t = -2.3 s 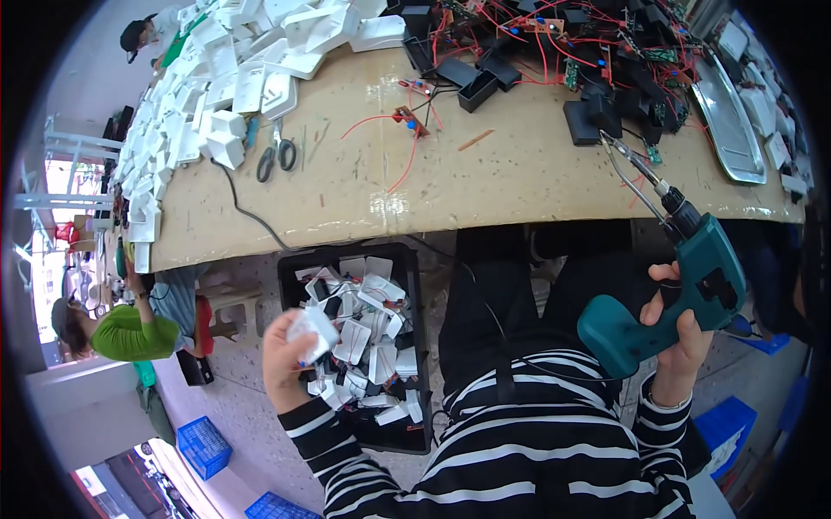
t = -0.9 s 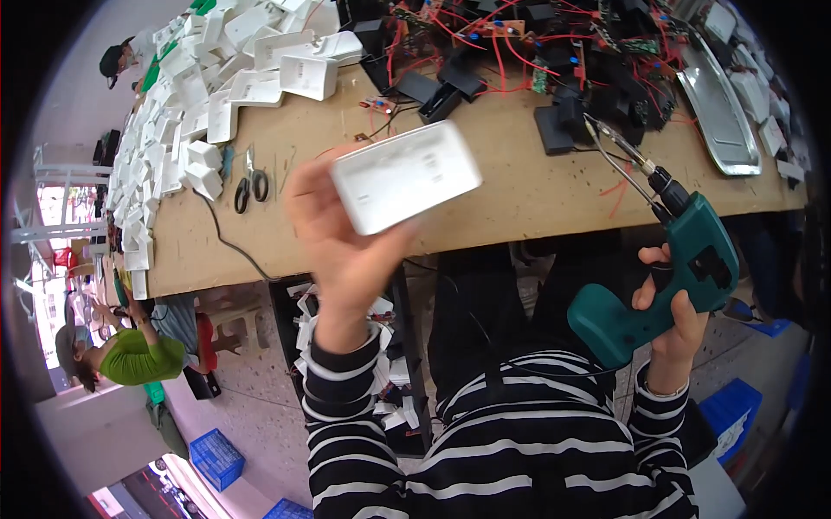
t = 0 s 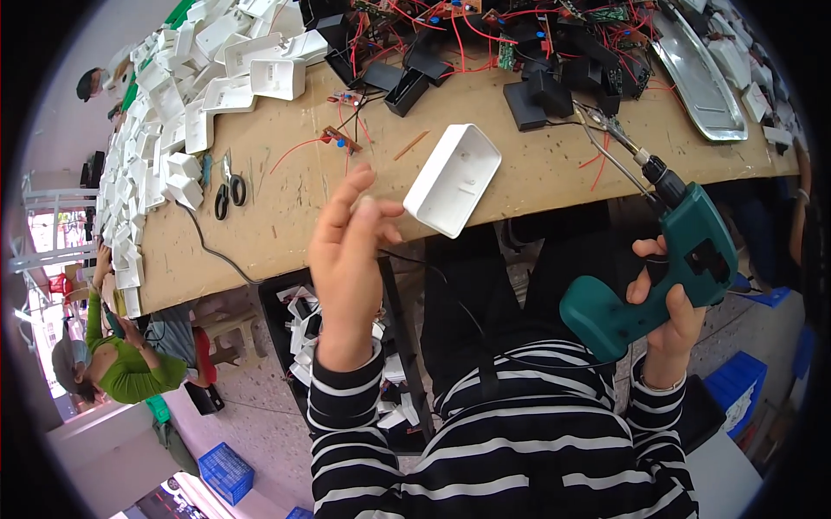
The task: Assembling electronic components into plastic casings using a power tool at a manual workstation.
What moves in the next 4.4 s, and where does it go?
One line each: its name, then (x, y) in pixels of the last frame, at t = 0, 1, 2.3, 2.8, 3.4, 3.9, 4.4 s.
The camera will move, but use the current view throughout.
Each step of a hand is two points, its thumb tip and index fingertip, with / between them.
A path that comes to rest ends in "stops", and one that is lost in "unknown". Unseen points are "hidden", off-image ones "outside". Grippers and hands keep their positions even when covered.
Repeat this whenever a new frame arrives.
teal soldering gun: (679, 254) (662, 227) (551, 181) (555, 179) (649, 268) (645, 267) (641, 270)
white plastic casing: (453, 179) (453, 179) (442, 149) (443, 146) stops
circuit board with red wires and black box: (340, 139) (258, 123) (346, 190) (354, 199) (354, 196) (416, 190) (448, 163)
left hand: (368, 200)/(366, 170) (228, 119)/(213, 120) (435, 211)/(449, 193) (454, 186)/(453, 176) (447, 160)/(442, 153) (438, 174)/(435, 164) (440, 159)/(437, 151)
right hand: (678, 288)/(663, 226) (667, 262)/(622, 186) (560, 187)/(512, 140) (558, 184)/(516, 137) (632, 323)/(623, 242) (625, 323)/(618, 247) (620, 325)/(613, 249)

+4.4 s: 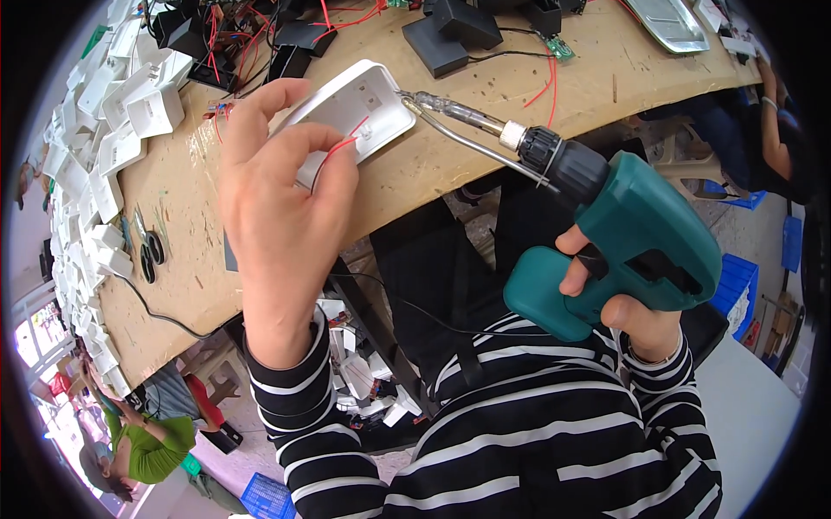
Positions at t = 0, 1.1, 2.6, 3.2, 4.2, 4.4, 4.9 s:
teal soldering gun: (630, 227) (590, 232) (574, 197) (581, 203) (626, 230) (637, 232) (639, 219)
white plastic casing: (345, 122) (358, 109) (355, 109) (352, 110) (352, 116) (351, 119) (357, 113)
circuit board with red wires and black box: (335, 153) (243, 250) (247, 252) (247, 254) (367, 126) (369, 137) (373, 129)
left hand: (334, 146)/(328, 137) (342, 119)/(332, 108) (346, 120)/(342, 122) (342, 121)/(340, 119) (350, 141)/(338, 124) (352, 147)/(346, 132) (371, 148)/(360, 139)
right hand: (615, 310)/(586, 201) (555, 326)/(552, 216) (541, 291)/(549, 225) (547, 301)/(554, 181) (590, 328)/(593, 193) (610, 331)/(599, 202) (624, 315)/(604, 190)

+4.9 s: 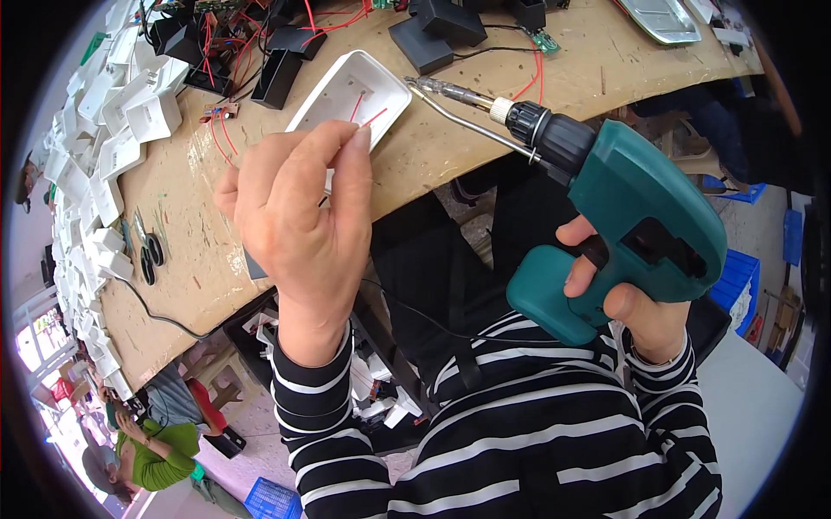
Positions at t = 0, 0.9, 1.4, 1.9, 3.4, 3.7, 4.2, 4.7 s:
teal soldering gun: (630, 208) (647, 203) (631, 207) (626, 215) (604, 200) (603, 197) (599, 193) (597, 192)
white plastic casing: (348, 112) (354, 120) (367, 114) (366, 112) stops
circuit board with red wires and black box: (364, 126) (355, 224) (278, 259) (288, 267) (410, 195) (413, 188) stops
left hand: (362, 145)/(350, 136) (353, 137)/(347, 124) (355, 122)/(350, 115) (362, 120)/(353, 115) stops
right hand: (617, 304)/(595, 182) (639, 315)/(591, 184) (615, 302)/(585, 188) (604, 301)/(584, 188) (575, 288)/(567, 176) (574, 288)/(566, 173) (572, 285)/(564, 172) (566, 288)/(563, 170)

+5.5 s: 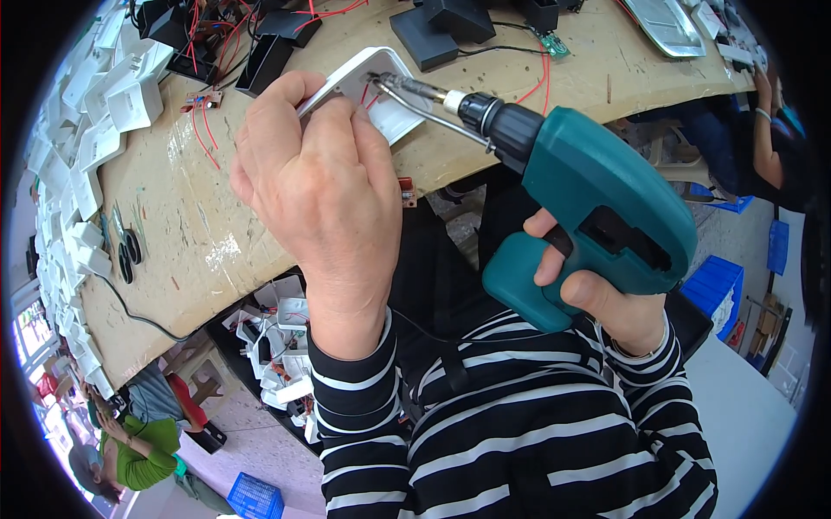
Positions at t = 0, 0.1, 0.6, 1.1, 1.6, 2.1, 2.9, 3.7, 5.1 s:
teal soldering gun: (593, 195) (594, 195) (604, 210) (605, 210) (594, 198) (594, 195) (588, 206) (599, 221) (632, 237)
right hand: (558, 291)/(565, 164) (558, 294)/(565, 165) (567, 309)/(571, 180) (565, 317)/(567, 190) (554, 300)/(564, 173) (552, 288)/(560, 216) (547, 296)/(559, 240) (551, 307)/(565, 234) (607, 325)/(596, 195)

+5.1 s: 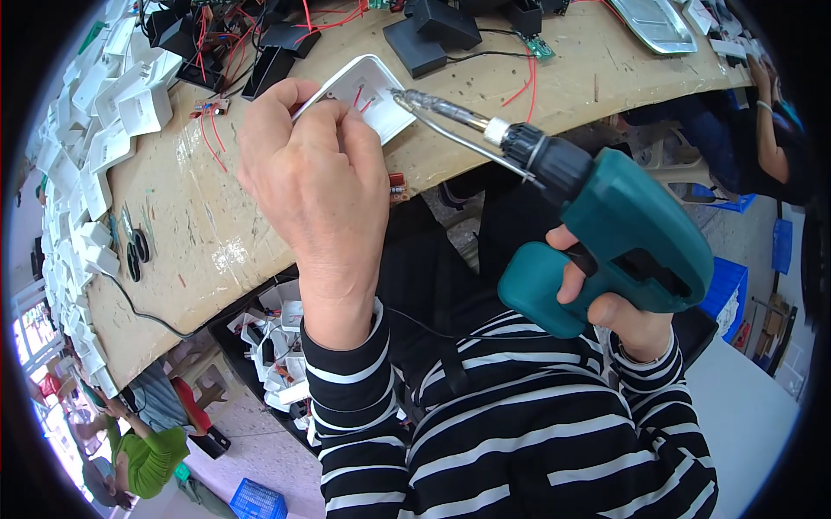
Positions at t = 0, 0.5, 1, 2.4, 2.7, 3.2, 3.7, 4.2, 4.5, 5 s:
teal soldering gun: (619, 227) (580, 198) (574, 192) (631, 218) (639, 216) (637, 214) (635, 215) (621, 226) (619, 227) (611, 226)
right hand: (596, 314)/(583, 189) (545, 284)/(550, 176) (540, 277)/(541, 200) (599, 314)/(596, 178) (609, 307)/(604, 171) (609, 303)/(603, 173) (605, 310)/(600, 177) (591, 318)/(591, 191) (586, 317)/(583, 197) (574, 321)/(573, 200)

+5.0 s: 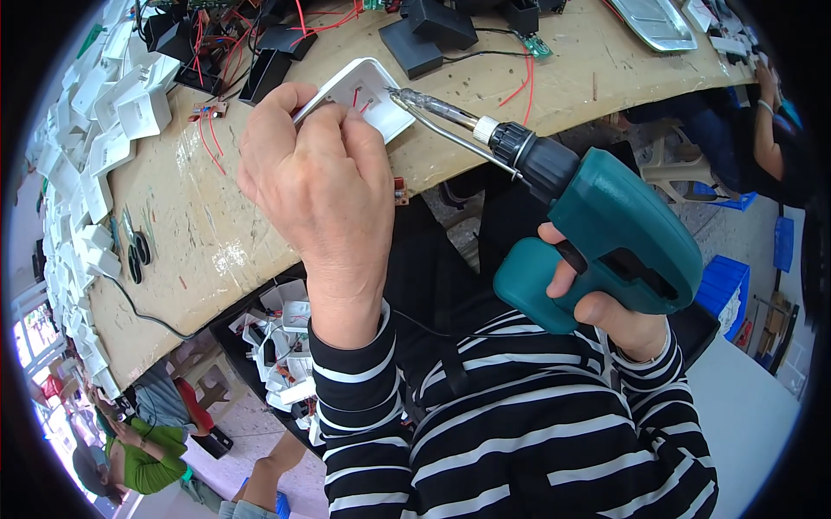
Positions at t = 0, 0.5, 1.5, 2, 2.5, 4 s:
teal soldering gun: (610, 226) (579, 206) (573, 195) (575, 205) (607, 224) (649, 234)
white plastic casing: (356, 110) (357, 110) (359, 108) (362, 108) (362, 108) (341, 136)
circuit board with red wires and black box: (400, 191) (403, 191) (403, 191) (405, 191) (405, 190) (381, 190)
left hand: (349, 119)/(341, 113) (353, 119)/(345, 114) (355, 120)/(344, 117) (355, 121)/(345, 114) (353, 121)/(344, 116) (328, 148)/(319, 138)
right hand: (573, 322)/(571, 200) (544, 295)/(547, 191) (535, 286)/(544, 217) (537, 291)/(548, 205) (563, 311)/(581, 212) (618, 296)/(629, 186)

